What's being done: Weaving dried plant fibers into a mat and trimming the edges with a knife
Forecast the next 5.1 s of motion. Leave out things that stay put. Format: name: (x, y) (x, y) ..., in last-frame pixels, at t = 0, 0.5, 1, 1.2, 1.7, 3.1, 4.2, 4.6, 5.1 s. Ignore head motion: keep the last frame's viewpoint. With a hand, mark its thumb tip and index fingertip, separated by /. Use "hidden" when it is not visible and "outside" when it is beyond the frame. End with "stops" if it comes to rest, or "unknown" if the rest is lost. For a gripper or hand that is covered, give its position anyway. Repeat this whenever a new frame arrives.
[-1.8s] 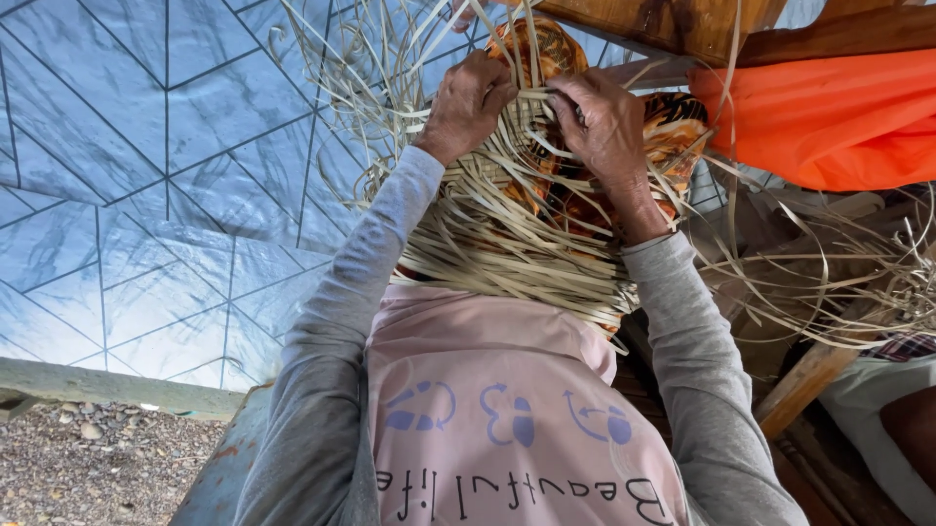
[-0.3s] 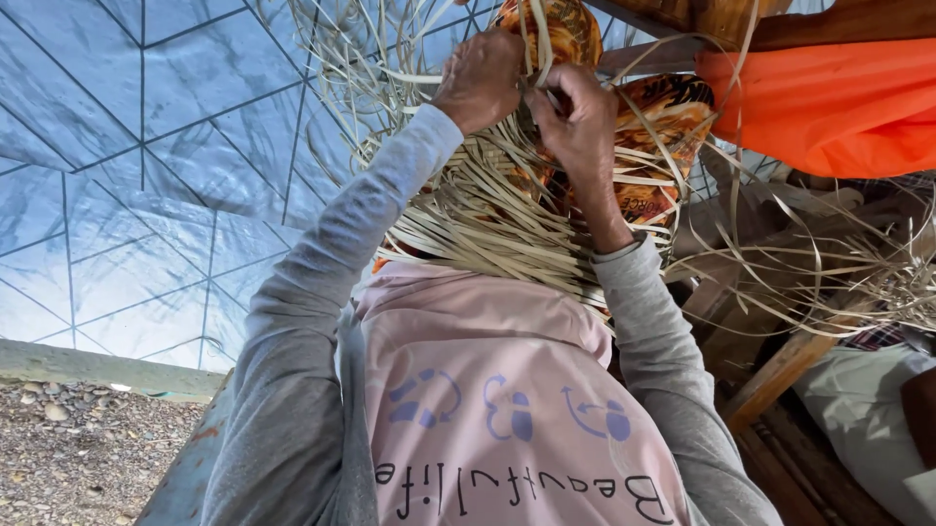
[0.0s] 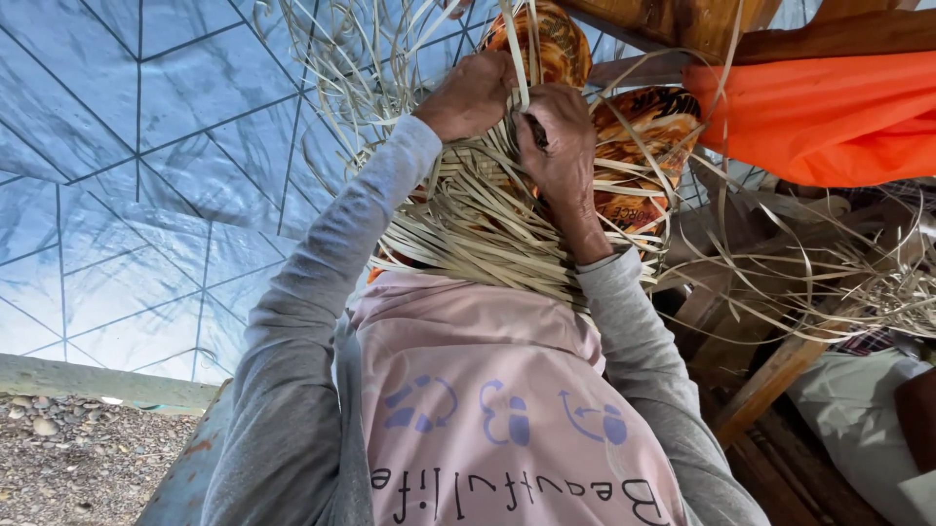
left hand: (493, 90)/(507, 94) (496, 91)/(507, 90) (506, 76)/(522, 57) (517, 72)/(512, 70) (514, 82)/(518, 71) (510, 79)/(513, 88) (519, 101)/(526, 90) (512, 97)/(524, 92) (522, 95)/(517, 97)
right hand: (517, 115)/(524, 118) (513, 131)/(516, 126) (523, 110)/(528, 119) (523, 109)/(531, 108) (549, 47)/(547, 50) (546, 119)/(567, 131) (551, 75)/(555, 66) (534, 93)/(541, 89) (529, 123)/(534, 105)

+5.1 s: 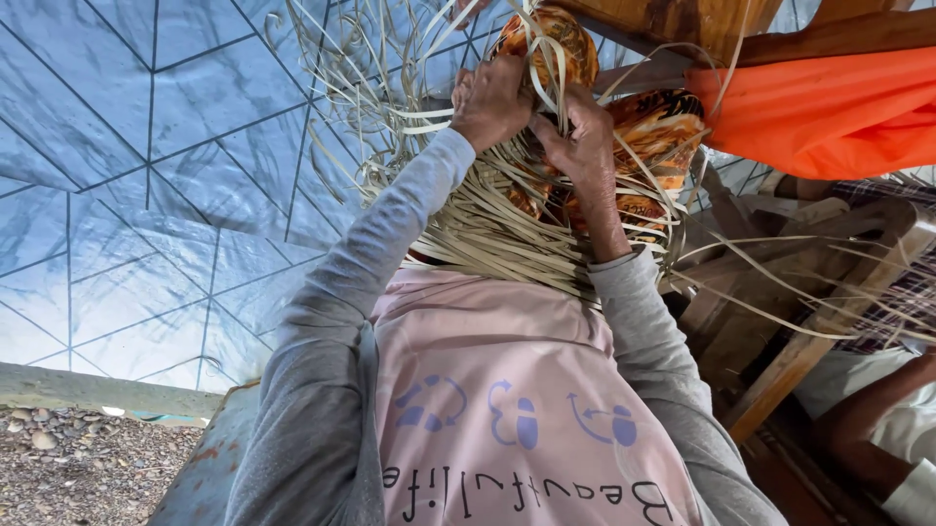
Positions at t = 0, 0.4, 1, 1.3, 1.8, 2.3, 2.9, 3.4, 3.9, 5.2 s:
left hand: (526, 93)/(520, 95) (525, 85)/(526, 94) (539, 107)/(532, 91) (529, 94)/(534, 77) (525, 90)/(527, 86) (516, 95)/(524, 101) (538, 93)/(533, 90) (536, 103)/(528, 98) (540, 96)/(535, 95) (533, 77)/(530, 86)
right hand: (534, 120)/(539, 102) (557, 120)/(561, 115) (553, 150)/(541, 137) (550, 142)/(544, 127) (548, 139)/(553, 133) (563, 109)/(569, 116) (564, 58)/(576, 63) (565, 46)/(564, 47) (556, 69)/(554, 53) (587, 80)/(595, 71)

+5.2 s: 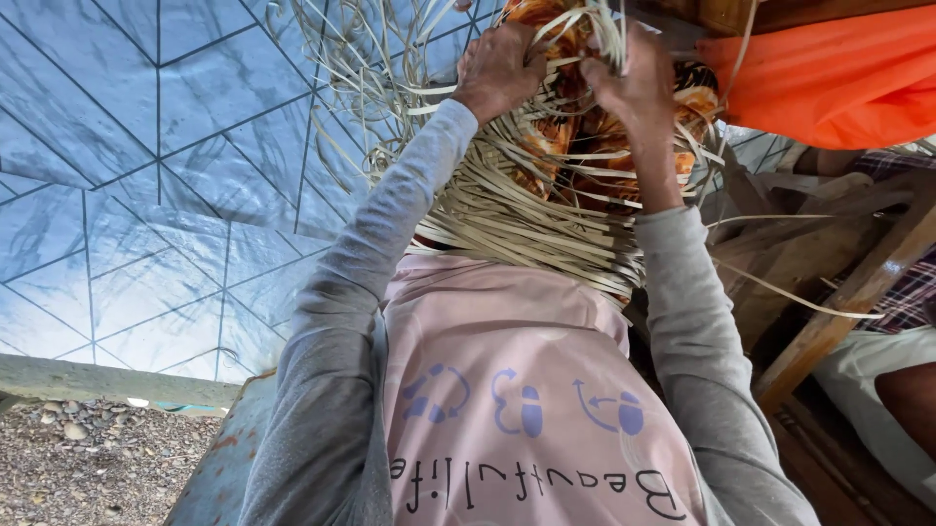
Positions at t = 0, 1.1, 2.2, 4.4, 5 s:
partly woven dried fiber mat: (515, 172) (518, 182) (533, 184) (483, 177) (491, 155)
left hand: (532, 56)/(529, 67) (541, 66)/(543, 47) (545, 73)/(562, 47) (374, 70)/(349, 36) (339, 101)/(355, 92)
right hand: (589, 57)/(597, 47) (573, 57)/(571, 26) (921, 284)/outside (530, 131)/(550, 88) (530, 134)/(533, 85)

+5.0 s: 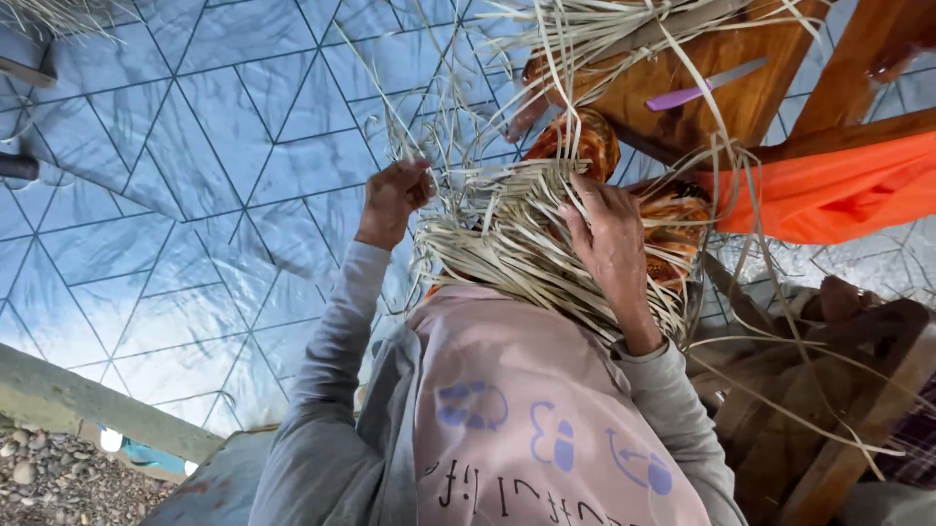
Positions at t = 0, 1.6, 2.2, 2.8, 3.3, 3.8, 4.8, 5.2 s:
partly woven dried fiber mat: (526, 226) (596, 277) stops
long dried fiber strip: (436, 158) (693, 271) (756, 357) (748, 328) (699, 318) (694, 313) (641, 296) (658, 297)
left hand: (415, 171)/(427, 167) (607, 291)/(610, 284) (641, 342)/(647, 343) (525, 291)/(521, 292) (461, 296)/(466, 298) (396, 210)/(394, 220) (345, 196)/(337, 213) (429, 248)/(436, 243)
right hand: (563, 209)/(569, 175) (912, 490)/(909, 489) (772, 371)/(754, 356) outside (913, 354)/(904, 353) outside/(935, 411) (891, 396)/(855, 373) (822, 366)/(791, 347)

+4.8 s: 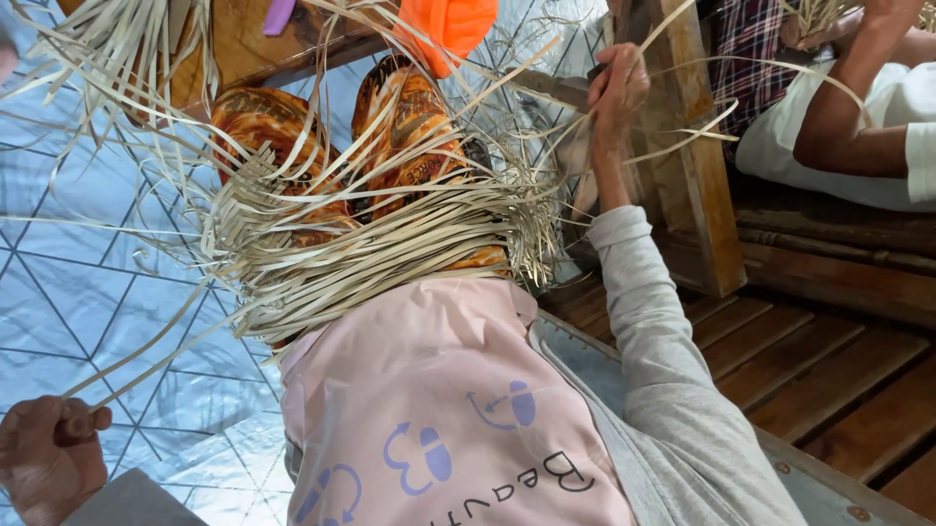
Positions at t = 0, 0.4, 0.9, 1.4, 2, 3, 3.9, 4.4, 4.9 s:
partly woven dried fiber mat: (329, 234) (329, 234) (329, 234) (329, 234) (329, 234) (329, 234) (260, 263) (258, 260) (249, 268)
long dried fiber strip: (358, 205) (353, 198) (286, 263) (227, 255) (271, 270) (208, 214) (304, 154) (275, 169) (180, 182)
left hand: (53, 402)/(54, 425) (141, 372)/(144, 361) (323, 276)/(331, 289) (237, 262)/(266, 258) (271, 295)/(278, 273) outside (179, 195)/(187, 195) (188, 197)/(194, 203) (201, 198)/(203, 206)
right hand: (628, 51)/(596, 60) (530, 102)/(506, 108) (367, 309)/(379, 319) (441, 216)/(462, 237) (311, 299)/(318, 302) (547, 171)/(542, 172) (456, 118)/(443, 104) (290, 96)/(286, 119) (198, 181)/(188, 174)

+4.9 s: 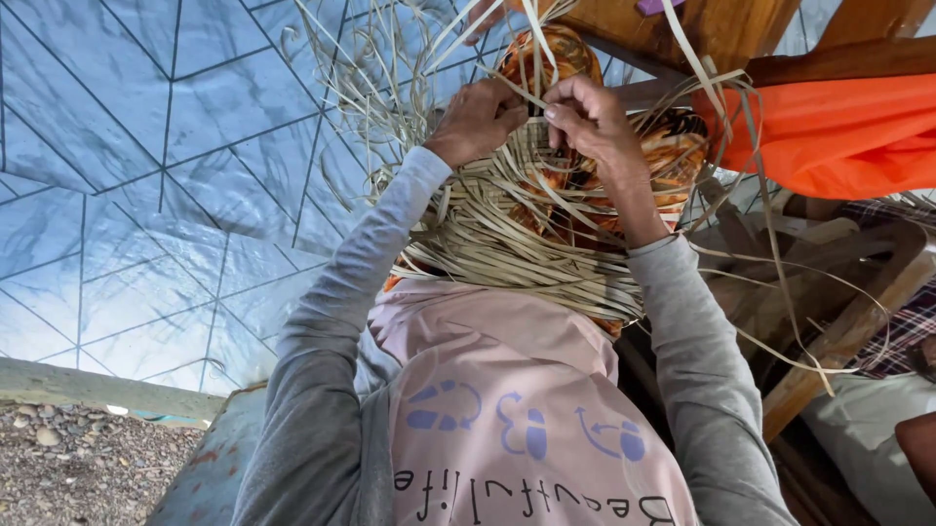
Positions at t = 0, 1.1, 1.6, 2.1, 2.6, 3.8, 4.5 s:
left hand: (517, 116)/(510, 123) (521, 111)/(518, 106) (523, 112)/(520, 103) (522, 102)/(516, 104) (521, 117)/(518, 111) (524, 100)/(528, 96) (519, 98)/(518, 106)
right hand: (549, 115)/(549, 102) (556, 112)/(560, 105) (559, 106)/(560, 106) (559, 105)/(561, 106) (549, 113)/(554, 107) (567, 108)/(580, 109) (568, 105)/(562, 92)

